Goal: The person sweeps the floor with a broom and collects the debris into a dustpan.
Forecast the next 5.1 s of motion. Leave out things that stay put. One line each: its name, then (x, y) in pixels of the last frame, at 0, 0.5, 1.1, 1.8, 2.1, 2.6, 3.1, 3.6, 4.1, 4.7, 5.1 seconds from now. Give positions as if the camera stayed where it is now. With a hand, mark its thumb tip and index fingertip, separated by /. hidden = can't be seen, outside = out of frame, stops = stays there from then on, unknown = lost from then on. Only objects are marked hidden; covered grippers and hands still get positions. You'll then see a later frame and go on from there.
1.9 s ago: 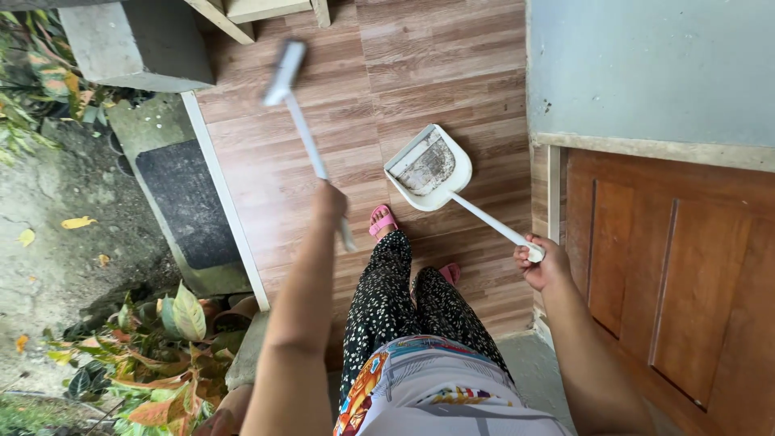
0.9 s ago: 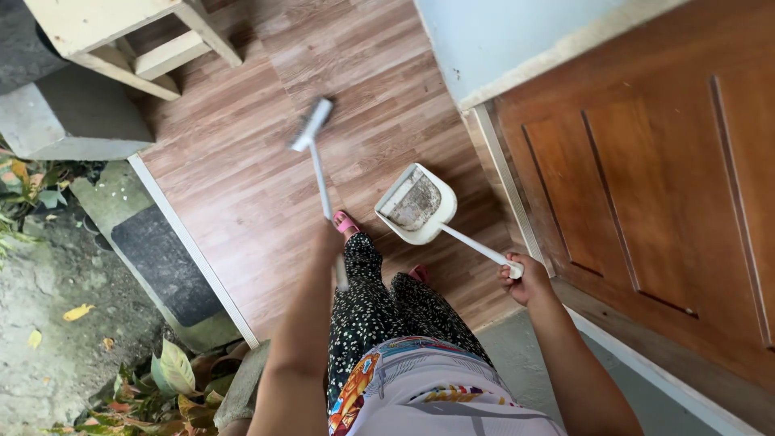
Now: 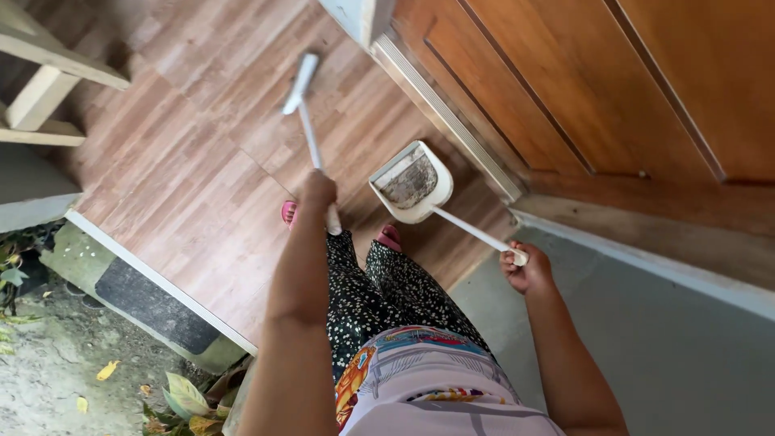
white long-handled broom: (306, 125) (374, 194) (398, 193) (245, 90) (273, 68) (383, 200) (362, 260) (344, 271) (361, 261) (465, 260) (435, 291)
white long-handled dustpan: (417, 188) (438, 193) (443, 190) (420, 192) (412, 222) (394, 274) (380, 304) (335, 332) (346, 351) (384, 348) (384, 348)
left hand: (330, 185)/(320, 179) (351, 241)/(352, 227) (381, 252)/(377, 231) (234, 146)/(234, 143) (265, 139)/(260, 130) (327, 246)/(336, 225) (295, 259)/(314, 246) (282, 277)/(297, 266) (294, 255)/(306, 251) (422, 264)/(422, 260) (390, 278)/(395, 271)
right hand: (517, 246)/(515, 245) (522, 240)/(519, 239) (517, 239)/(514, 237) (476, 295)/(475, 290) (433, 347)/(433, 342) (387, 385)/(386, 383) (348, 402)/(348, 400) (295, 422)/(295, 419) (299, 428)/(299, 425) (305, 424)/(306, 421) (308, 415)/(309, 410)

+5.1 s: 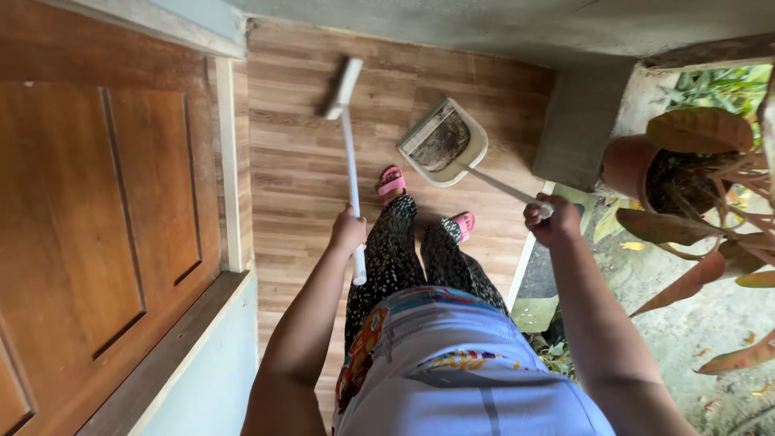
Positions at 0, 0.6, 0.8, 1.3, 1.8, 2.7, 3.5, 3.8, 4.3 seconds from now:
white long-handled broom: (350, 154) (285, 101) (317, 116) (369, 154) (338, 110) (378, 166) (504, 267) (532, 180) (503, 217)
white long-handled dustpan: (447, 147) (455, 141) (458, 141) (463, 142) (480, 142) (532, 240) (553, 271) (559, 260) (552, 265)
left hand: (363, 218)/(358, 208) (299, 156)/(297, 154) (343, 179)/(333, 167) (342, 220)/(343, 214) (361, 173)/(351, 161) (375, 202)/(377, 208) (465, 311)/(463, 287) (502, 214)/(498, 201) (480, 241)/(485, 220)
right hand: (546, 198)/(541, 198) (552, 198)/(543, 197) (547, 200)/(541, 199) (548, 192)/(544, 190) (536, 200)/(529, 201) (582, 314)/(582, 315) (588, 336)/(587, 335) (585, 353)/(585, 353) (569, 347)/(570, 346)

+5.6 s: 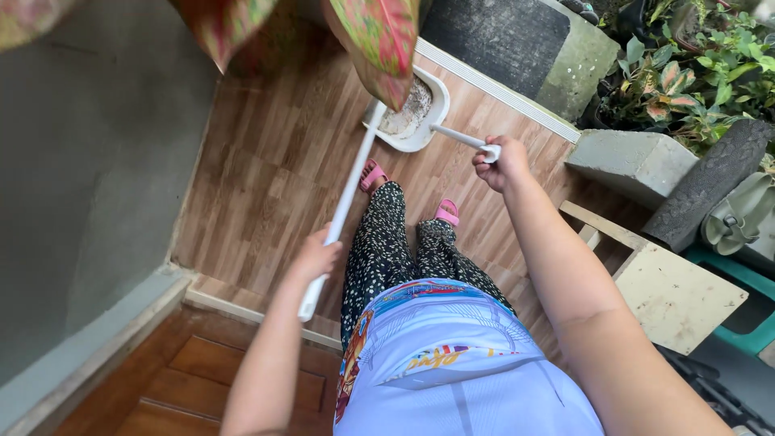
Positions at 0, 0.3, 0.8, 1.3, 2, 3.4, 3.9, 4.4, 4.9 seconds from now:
white long-handled broom: (354, 182) (298, 193) (423, 204) (462, 195) (420, 97) (496, 189) (453, 118) (501, 186) (462, 146)
white long-handled dustpan: (413, 113) (443, 138) (494, 189) (523, 193) (536, 176) (553, 185) (561, 188) (561, 190) (562, 210)
left hand: (339, 246)/(334, 224) (310, 249)/(305, 240) (426, 267)/(418, 248) (441, 262)/(436, 242) (421, 151)/(416, 144) (465, 233)/(466, 211) (436, 171)/(434, 166) (462, 229)/(461, 220) (452, 192)/(444, 186)
right hand: (492, 142)/(490, 141) (538, 189)/(538, 189) (576, 224)/(575, 223) (595, 239)/(593, 242) (613, 245)/(613, 247) (601, 233)/(599, 236) (602, 239)/(599, 240) (604, 244)/(603, 246) (610, 278)/(611, 281)

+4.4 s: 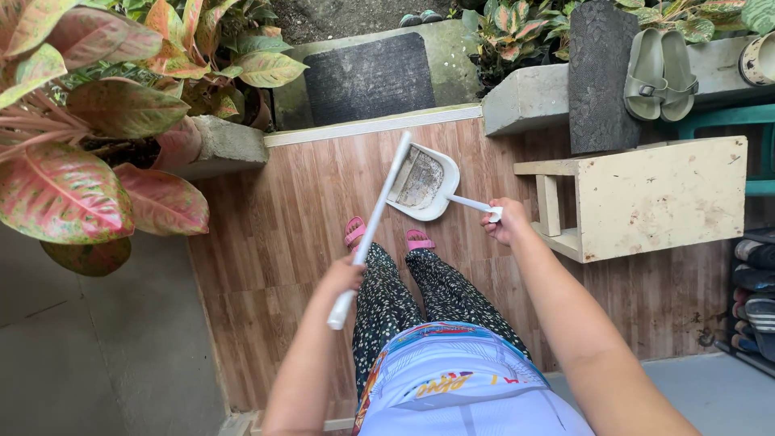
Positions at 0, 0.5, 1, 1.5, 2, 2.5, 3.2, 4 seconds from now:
white long-handled broom: (377, 212) (329, 202) (379, 208) (416, 210) (431, 160) (442, 236) (299, 314) (271, 260)
white long-handled dustpan: (425, 184) (443, 197) (449, 199) (471, 206) (486, 208) (497, 215) (372, 184) (299, 162)
left hand: (364, 267)/(365, 258) (345, 241)/(340, 239) (359, 256)/(364, 249) (410, 270)/(406, 253) (418, 207)/(417, 199) (410, 286)/(411, 271) (328, 339)/(327, 336) (318, 258)/(315, 260)
right hand: (496, 202)/(494, 205) (528, 227)/(528, 229) (536, 235)/(534, 235) (559, 250)/(558, 250) (586, 274)/(583, 273) (579, 268)/(578, 266) (479, 169)/(477, 169) (357, 92)/(354, 93)

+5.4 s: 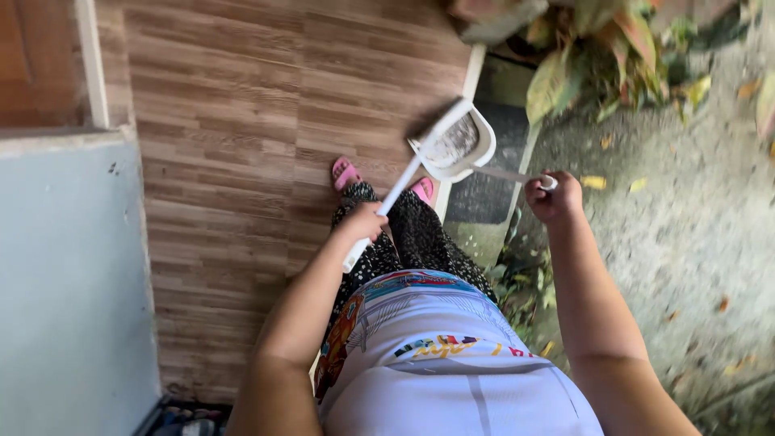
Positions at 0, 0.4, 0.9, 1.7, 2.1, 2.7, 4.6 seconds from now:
white long-handled broom: (403, 180) (320, 123) (143, 217) (207, 129) (202, 75) (172, 35) (335, 259)
white long-handled dustpan: (458, 145) (381, 89) (213, 62) (183, 62) (217, 57) (214, 50) (295, 194)
left hand: (386, 222)/(388, 212) (320, 190)/(313, 172) (200, 229)/(203, 234) (249, 169)/(247, 166) (230, 67)/(242, 71) outside/(223, 8) (393, 233)/(383, 242)
right hand: (549, 174)/(547, 174) (485, 119)/(482, 120) (317, 3)/(315, 6) outside/(242, 5) outside/(284, 9) outside/(258, 16) (320, 130)/(321, 125)

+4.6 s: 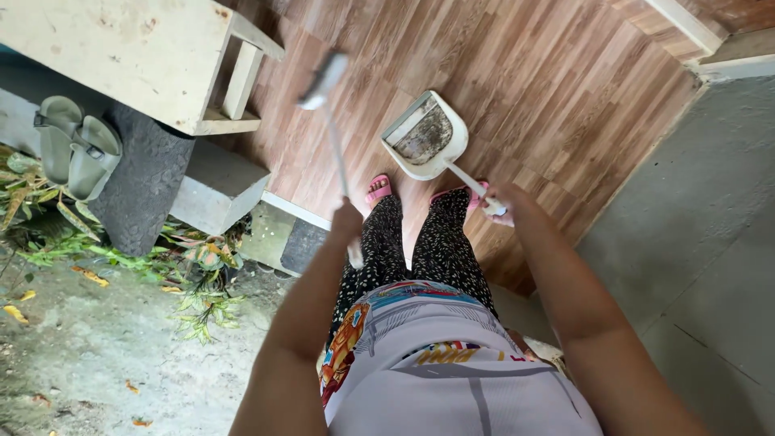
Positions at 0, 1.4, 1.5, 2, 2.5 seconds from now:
white long-handled broom: (335, 145) (273, 206) (275, 201) (357, 207) (331, 158)
white long-handled dustpan: (427, 140) (413, 146) (413, 148) (415, 151) (423, 148)
left hand: (354, 221)/(343, 204) (302, 259)/(289, 248) (308, 254)/(296, 243) (342, 255)/(340, 240) (348, 230)/(337, 210)

